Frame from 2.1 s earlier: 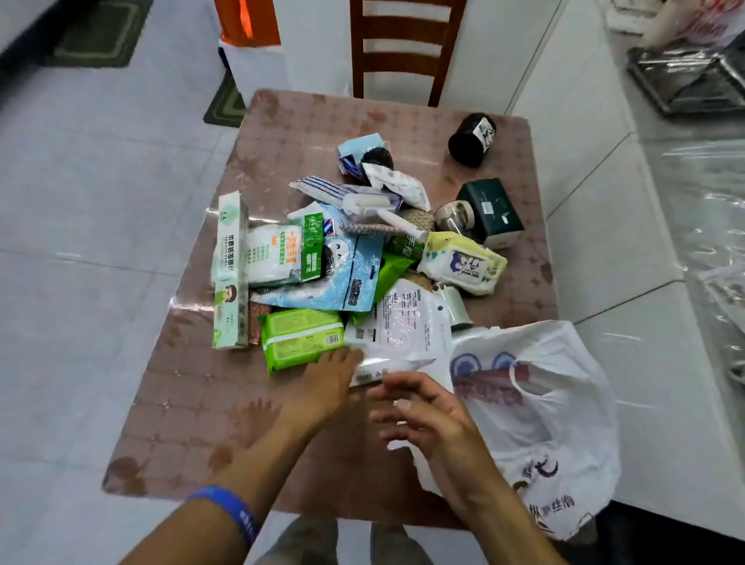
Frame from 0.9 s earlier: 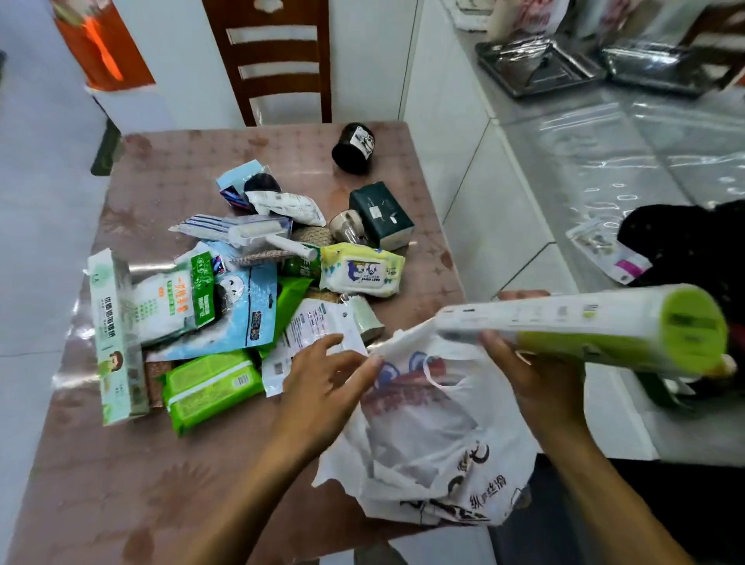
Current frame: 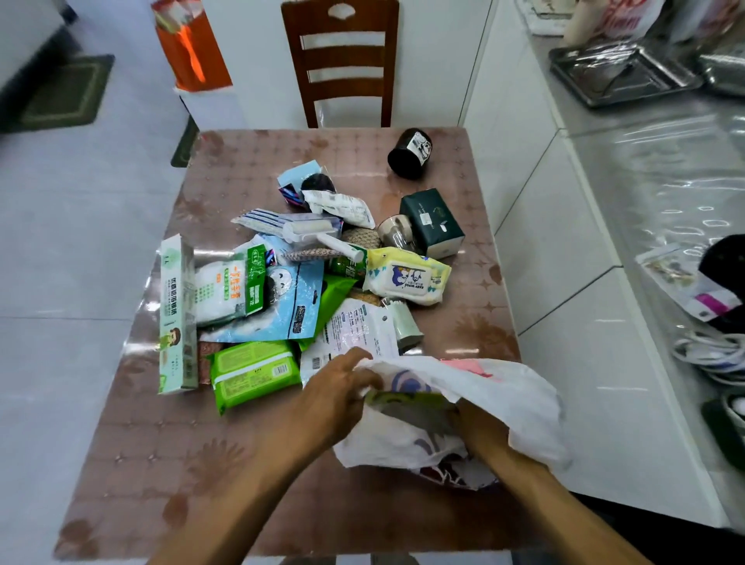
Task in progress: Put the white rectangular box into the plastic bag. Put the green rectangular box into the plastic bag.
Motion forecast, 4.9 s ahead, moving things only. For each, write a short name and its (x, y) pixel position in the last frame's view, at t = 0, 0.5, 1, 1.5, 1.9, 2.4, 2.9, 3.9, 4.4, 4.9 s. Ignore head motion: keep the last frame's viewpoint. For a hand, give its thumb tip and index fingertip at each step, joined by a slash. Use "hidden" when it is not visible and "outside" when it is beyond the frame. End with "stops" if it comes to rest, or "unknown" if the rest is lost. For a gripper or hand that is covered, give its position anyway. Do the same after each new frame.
white plastic shopping bag: (454, 419) (452, 435) (450, 449) (445, 470) (445, 470) (445, 470) (443, 472) (426, 447) (431, 459) (438, 449)
white roll with green end: (413, 403) (441, 399) (441, 399) (441, 399) (441, 399) (441, 399) (441, 399) hidden hidden hidden
long pale green box: (177, 315) (177, 315) (177, 315) (177, 315) (163, 306) (429, 288) (554, 437) (389, 431) (389, 431) hidden
flat white printed packet: (349, 335) (349, 335) (349, 335) (349, 335) (349, 335) (349, 335) (349, 335) (349, 335) (387, 288) (452, 432)

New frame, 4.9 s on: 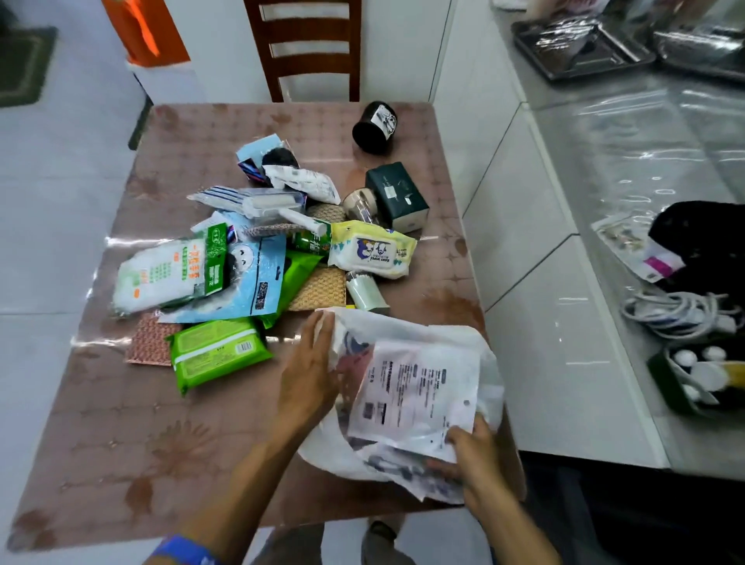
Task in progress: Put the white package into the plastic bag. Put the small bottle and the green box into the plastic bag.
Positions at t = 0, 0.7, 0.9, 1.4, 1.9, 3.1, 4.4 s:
white plastic shopping bag: (402, 414) (403, 405) (409, 390) (374, 371) (360, 403) (388, 401) (369, 400)
flat white printed packet: (416, 396) (376, 404) (372, 388) (360, 397) stops
left hand: (340, 364)/(330, 311) (322, 392)/(329, 377) (317, 381)/(324, 363) (297, 377)/(310, 346) (295, 393)/(320, 382) (302, 393)/(299, 343) (201, 362)/(201, 359)
right hand: (448, 437)/(443, 406) (404, 386)/(403, 387) (412, 396)/(420, 372) (472, 329)/(467, 328) (374, 275)/(376, 266) (378, 338)/(379, 328) (338, 388)/(336, 387)

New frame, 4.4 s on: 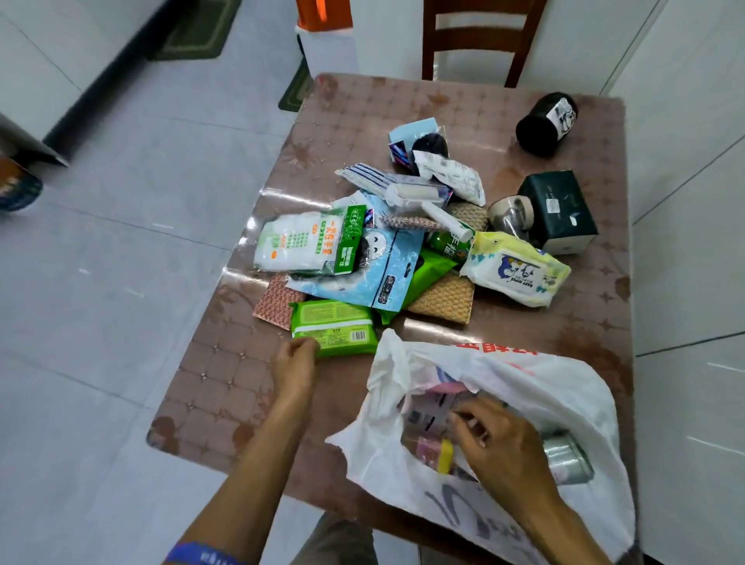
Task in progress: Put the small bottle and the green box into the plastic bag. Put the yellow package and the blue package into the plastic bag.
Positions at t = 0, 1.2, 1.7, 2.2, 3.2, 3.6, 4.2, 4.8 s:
white plastic shopping bag: (489, 448) (490, 475) (493, 451) (490, 424) (518, 435) (515, 442) (515, 464) (502, 453)
bright green wipes pack: (333, 327) (541, 419) (457, 424) (476, 441) stops
yellow wipes pack: (514, 269) (514, 269) (514, 269) (514, 269) (505, 268) (520, 294) (514, 462) (563, 408)
left hand: (322, 344)/(322, 340) (419, 437)/(422, 407) (384, 408)/(415, 366) (372, 410)/(411, 369) (444, 381)/(451, 385) (457, 395)/(474, 361) (449, 365)/(477, 346) (425, 364)/(449, 336)
right hand: (454, 420)/(453, 420) (541, 456)/(543, 393) (476, 425)/(485, 392) (596, 453)/(597, 419) (506, 294)/(526, 239) (502, 306)/(524, 291) (517, 442)/(504, 432) (484, 409)/(491, 367)

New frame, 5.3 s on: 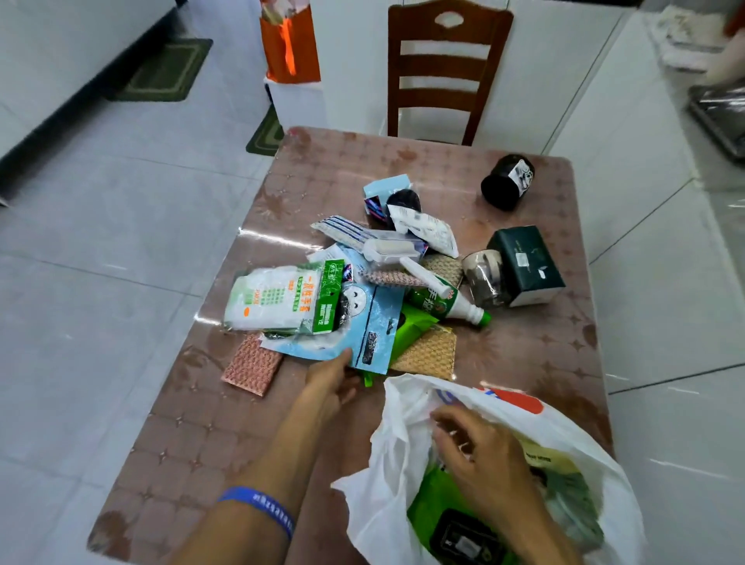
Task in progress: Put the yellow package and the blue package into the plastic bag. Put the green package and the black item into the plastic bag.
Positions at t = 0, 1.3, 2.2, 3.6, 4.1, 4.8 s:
white plastic shopping bag: (495, 478) (536, 545) (492, 491) (510, 528) (518, 528) (499, 514)
light blue cartoon packet: (349, 317) (471, 535) (483, 522) stops
green and white glove packet: (284, 298) (284, 298) (279, 300) (583, 519) (541, 515) outside
packaged black insoles: hidden (329, 336) (329, 336) (329, 336) (329, 336) (305, 329)
left hand: (351, 351)/(354, 361) (399, 479)/(422, 417) (323, 350)/(301, 313) (411, 460)/(405, 427) (392, 446)/(408, 449) (338, 359)/(340, 356)
right hand: (434, 429)/(426, 419) (470, 551)/(469, 490) (419, 393)/(410, 387) (590, 491)/(569, 476) (520, 540)/(502, 487) (493, 512)/(487, 496)

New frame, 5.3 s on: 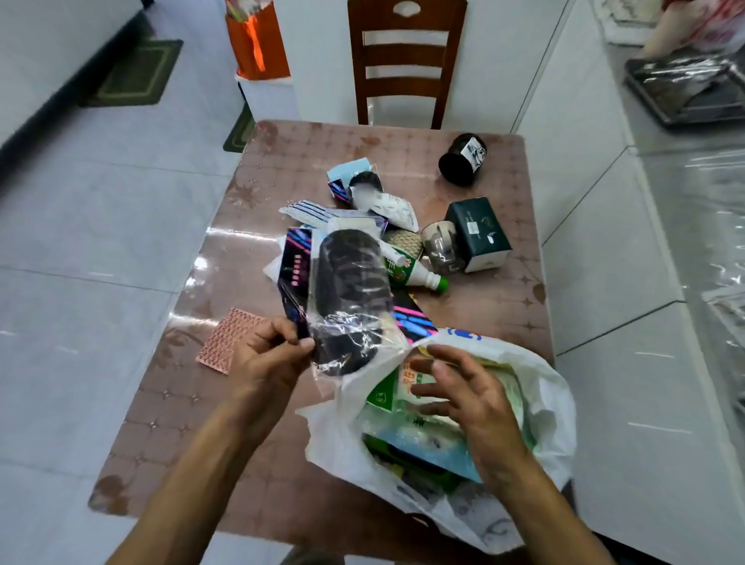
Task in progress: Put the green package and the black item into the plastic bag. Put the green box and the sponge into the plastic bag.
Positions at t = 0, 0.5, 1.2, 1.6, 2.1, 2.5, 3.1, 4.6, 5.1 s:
white plastic shopping bag: (442, 440) (450, 443) (444, 427) (443, 415) (451, 427) (449, 413) (459, 409) (440, 419) (446, 422)
packaged black insoles: (347, 297) (570, 328) (469, 416) (442, 469) (425, 457) (451, 431) (415, 444) (435, 465) (435, 465)
bright green wipes pack: (352, 303) (352, 303) (352, 303) (352, 303) (352, 303) (352, 303) (352, 303) (470, 285) (418, 380)
left hand: (317, 347)/(297, 343) (383, 391)/(357, 351) (416, 515)/(426, 474) (404, 517)/(410, 513) (365, 399)/(332, 355) (332, 322)/(358, 327) (367, 340)/(373, 321) (355, 330)/(375, 316) (378, 336)/(409, 319)
right hand: (423, 372)/(421, 355) (550, 359)/(541, 342) (488, 426)/(474, 392) (461, 457)/(428, 438) (446, 437)/(452, 404) (579, 419)/(564, 394) (458, 426)/(446, 411) (525, 291)/(525, 330) (444, 398)/(445, 376)

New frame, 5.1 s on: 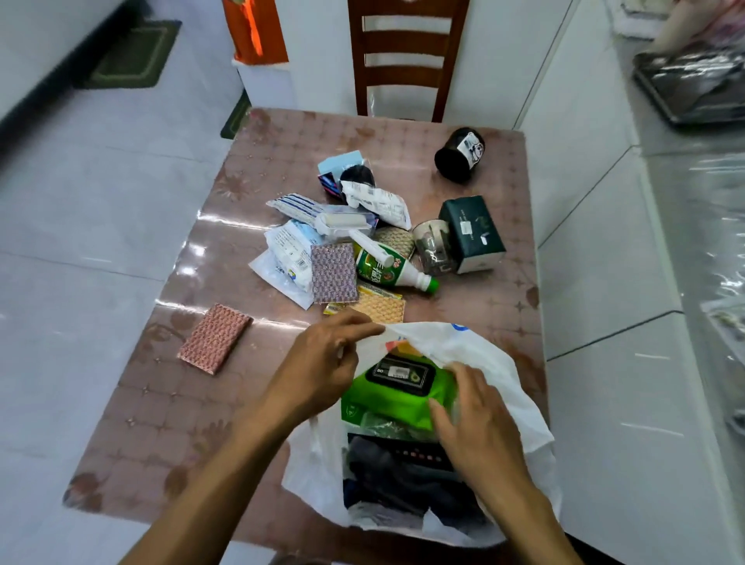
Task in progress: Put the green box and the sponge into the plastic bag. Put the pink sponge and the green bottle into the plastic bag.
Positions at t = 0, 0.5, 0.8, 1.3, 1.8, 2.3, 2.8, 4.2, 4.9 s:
white plastic shopping bag: (421, 437) (424, 432) (429, 433) (441, 450) (425, 431) (419, 451) (435, 438) (401, 461) (448, 451)
bright green wipes pack: (398, 388) (362, 425) stops
silvery purple sponge: (334, 273) (334, 273) (328, 262) (474, 416) (454, 409) (454, 409) (454, 409) (454, 409) hidden
golden sponge: (378, 306) (378, 306) (378, 306) (378, 306) (372, 314) (403, 309) (420, 427) (361, 490) (361, 490)
pink sponge: (214, 339) (214, 339) (214, 339) (214, 339) (214, 339) (214, 339) (214, 339) (388, 328) (403, 346)
left hand: (354, 344)/(388, 326) (328, 296)/(319, 311) (324, 279)/(324, 281) (469, 428)/(425, 427) (362, 322)/(349, 331) (361, 308)/(363, 320) (304, 392)/(323, 392) (343, 350)/(348, 324) (327, 338)/(350, 344)
right hand: (424, 407)/(426, 385) (499, 441)/(495, 388) (542, 381)/(547, 335) (538, 350)/(529, 341) (505, 357)/(507, 348) (433, 333)/(469, 284) (417, 418)/(424, 400) (382, 341)/(393, 303) (431, 368)/(413, 349)

